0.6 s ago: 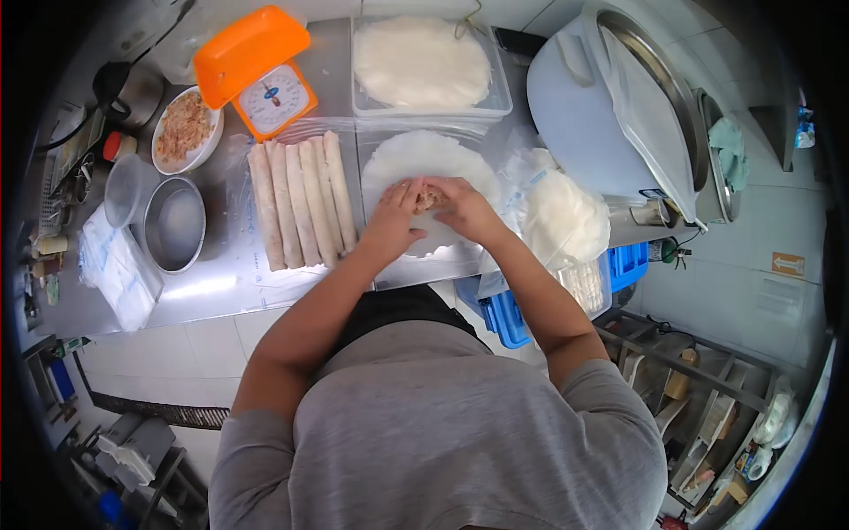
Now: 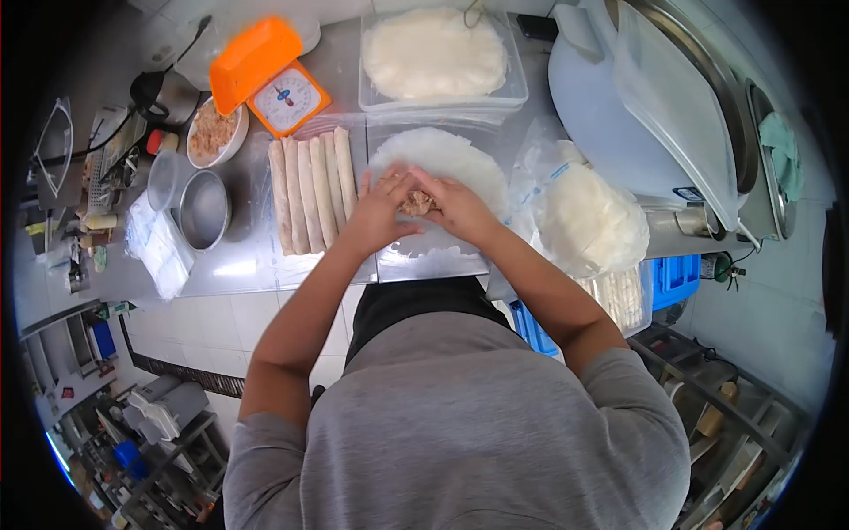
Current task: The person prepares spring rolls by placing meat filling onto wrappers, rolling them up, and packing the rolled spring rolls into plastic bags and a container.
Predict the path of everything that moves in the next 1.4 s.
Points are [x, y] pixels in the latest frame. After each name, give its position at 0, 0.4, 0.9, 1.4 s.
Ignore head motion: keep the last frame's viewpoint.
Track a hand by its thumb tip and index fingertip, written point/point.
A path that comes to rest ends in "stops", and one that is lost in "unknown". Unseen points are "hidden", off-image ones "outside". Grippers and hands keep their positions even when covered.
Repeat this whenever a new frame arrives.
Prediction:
portion of meat filling: [419, 203] [438, 206] [459, 206] [421, 205]
left hand: [415, 222]/[414, 177] [432, 214]/[437, 193] [454, 210]/[458, 197] [416, 209]/[419, 190]
right hand: [429, 211]/[412, 171] [442, 211]/[433, 175] [472, 211]/[469, 192] [429, 219]/[427, 183]

